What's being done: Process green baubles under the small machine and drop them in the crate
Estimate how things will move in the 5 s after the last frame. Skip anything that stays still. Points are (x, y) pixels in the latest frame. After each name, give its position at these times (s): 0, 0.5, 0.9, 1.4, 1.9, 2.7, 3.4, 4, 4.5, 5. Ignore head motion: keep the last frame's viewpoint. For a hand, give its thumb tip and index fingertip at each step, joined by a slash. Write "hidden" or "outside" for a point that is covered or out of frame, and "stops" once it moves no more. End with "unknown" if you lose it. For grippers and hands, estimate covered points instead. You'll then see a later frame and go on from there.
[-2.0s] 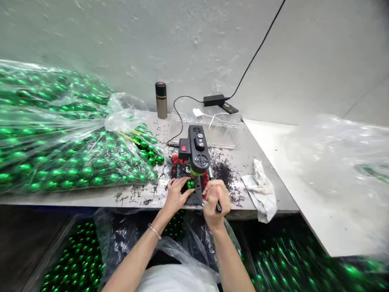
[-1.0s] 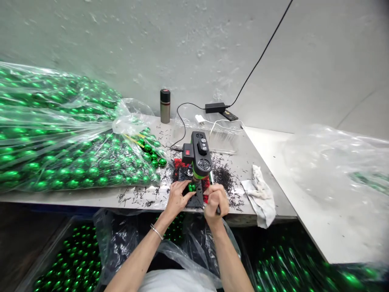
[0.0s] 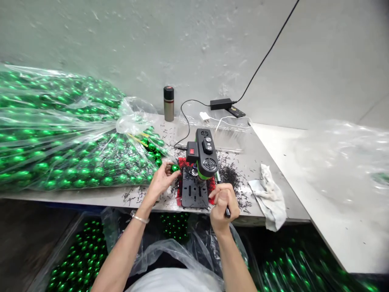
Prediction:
green bauble: (174, 168) (193, 184) (197, 187) (196, 187) (191, 193) hidden hidden hidden hidden hidden
green bauble: hidden hidden hidden hidden hidden (166, 160) (182, 183) (193, 185) (197, 188) (196, 187)
black-handled machine lever: (227, 211) (237, 200) (226, 213) (218, 214) (235, 206) (227, 211) (228, 211) (227, 211) (226, 213) (219, 214)
left hand: (179, 171)/(176, 165) (195, 188)/(193, 180) (197, 190)/(196, 182) (197, 191)/(197, 183) (192, 198)/(191, 187) (169, 163)/(168, 157) (186, 183)/(183, 178) (196, 189)/(195, 181) stops
right hand: (222, 192)/(214, 205) (228, 178)/(221, 194) (220, 194)/(215, 206) (216, 203)/(208, 207) (224, 186)/(218, 198) (222, 192)/(216, 207) (221, 191)/(216, 205) (220, 192)/(215, 205) (219, 195)/(214, 206) (217, 202)/(209, 208)

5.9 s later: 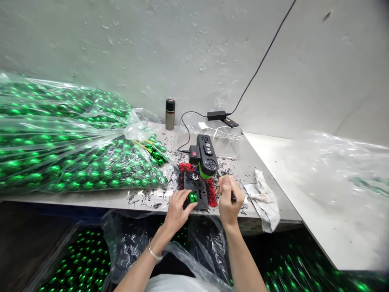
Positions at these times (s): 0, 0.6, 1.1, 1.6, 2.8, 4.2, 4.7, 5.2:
green bauble: hidden hidden (174, 169) (191, 185) (197, 191) hidden hidden hidden
green bauble: hidden hidden hidden hidden hidden (174, 166) (189, 187) (196, 188)
black-handled machine lever: (233, 196) (227, 205) (227, 204) (226, 204) (218, 212) (226, 205) stops
left hand: (196, 203)/(193, 191) (166, 162)/(168, 165) (174, 168)/(175, 163) (195, 188)/(192, 182) (200, 194)/(197, 186) (179, 168)/(177, 164) (193, 189)/(189, 181) (198, 192)/(195, 185)
right hand: (224, 180)/(218, 192) (222, 188)/(215, 200) (221, 189)/(215, 199) (221, 189)/(217, 201) (215, 202)/(209, 206) (221, 190)/(215, 201) stops

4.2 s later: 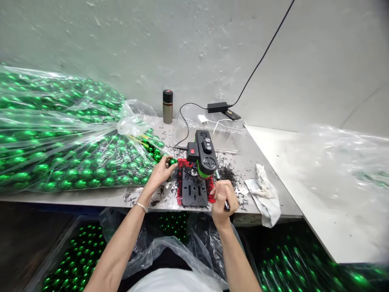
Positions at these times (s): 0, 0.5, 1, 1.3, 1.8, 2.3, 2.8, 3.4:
green bauble: (172, 162) (188, 183) (195, 185) (196, 187) (196, 187) (196, 187) hidden hidden
green bauble: (169, 176) (169, 176) (169, 176) (169, 176) (169, 176) (169, 176) (175, 180) (182, 184)
black-handled machine lever: (226, 204) (226, 207) (225, 208) (222, 210) (218, 212) (220, 211) (227, 204) (226, 205)
left hand: (177, 164)/(175, 160) (191, 186)/(188, 177) (198, 189)/(194, 181) (198, 190)/(195, 182) (198, 191)/(196, 182) (198, 190)/(197, 181) (174, 185)/(175, 175) (183, 182)/(184, 178)
right hand: (221, 188)/(215, 200) (220, 188)/(215, 201) (219, 190)/(214, 200) (218, 194)/(212, 203) (215, 199)/(208, 204) (218, 195)/(210, 202) (223, 188)/(214, 198) (221, 190)/(213, 199)

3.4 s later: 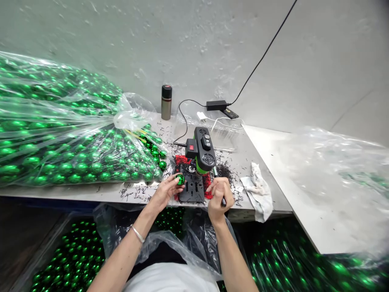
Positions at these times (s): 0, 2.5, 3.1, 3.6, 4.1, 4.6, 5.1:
black-handled machine lever: (223, 200) (228, 186) stops
large clear bag of green baubles: (74, 127) (74, 127) (74, 127) (74, 127) (13, 127) (19, 127) (30, 123)
clear plastic liner bag: (170, 241) (169, 250) (177, 244) (174, 231) stops
left hand: (181, 178)/(182, 174) (157, 241)/(158, 232) (161, 209)/(162, 223) (148, 168)/(149, 163) (113, 166)/(84, 167) (119, 163)/(93, 165) (147, 159)/(140, 149)
right hand: (219, 185)/(211, 194) (239, 235)/(239, 228) unknown

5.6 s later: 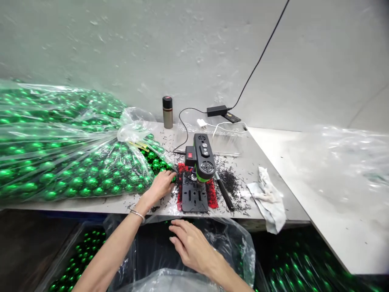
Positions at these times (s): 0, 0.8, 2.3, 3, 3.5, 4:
green bauble: (173, 177) (184, 188) (197, 192) (193, 202) hidden hidden
green bauble: hidden (164, 183) (164, 183) (164, 183) (173, 185) (184, 187)
black-handled machine lever: (226, 196) (226, 196) (218, 214) (227, 208) (222, 211) (222, 210)
left hand: (172, 183)/(177, 176) (184, 187)/(182, 184) (199, 196)/(197, 187) (196, 208)/(194, 195) (167, 183)/(167, 182) (184, 186)/(184, 180)
right hand: (173, 240)/(167, 229) (182, 241)/(174, 233) (214, 203)/(208, 207) (219, 190)/(215, 203) (216, 193)/(212, 206) (215, 193)/(212, 205)

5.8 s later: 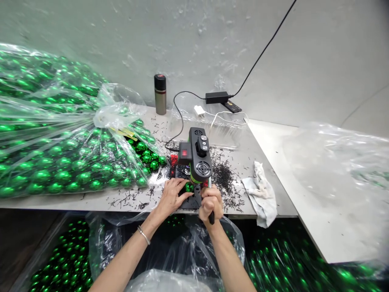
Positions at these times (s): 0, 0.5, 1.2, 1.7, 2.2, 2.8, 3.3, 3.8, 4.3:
green bauble: hidden (158, 164) (160, 162) (172, 186) (178, 185) (189, 189) (190, 188) (190, 189) (182, 210)
black-handled machine lever: (211, 216) (224, 213) (219, 214) (219, 215) (226, 210) (231, 207) (212, 216) (208, 214) (220, 215)
left hand: (191, 191)/(190, 182) (189, 194)/(189, 183) (162, 166)/(161, 160) (175, 179)/(176, 173) (178, 179)/(177, 174) (190, 191)/(189, 182) (191, 192)/(190, 183) (192, 191)/(192, 183) (179, 198)/(177, 183)
right hand: (208, 202)/(201, 205) (215, 193)/(209, 205) (213, 193)/(207, 207) (212, 194)/(207, 207) (218, 187)/(211, 203) (221, 182)/(214, 199) (209, 201)/(202, 206) (204, 199)/(199, 205) (215, 193)/(208, 206)

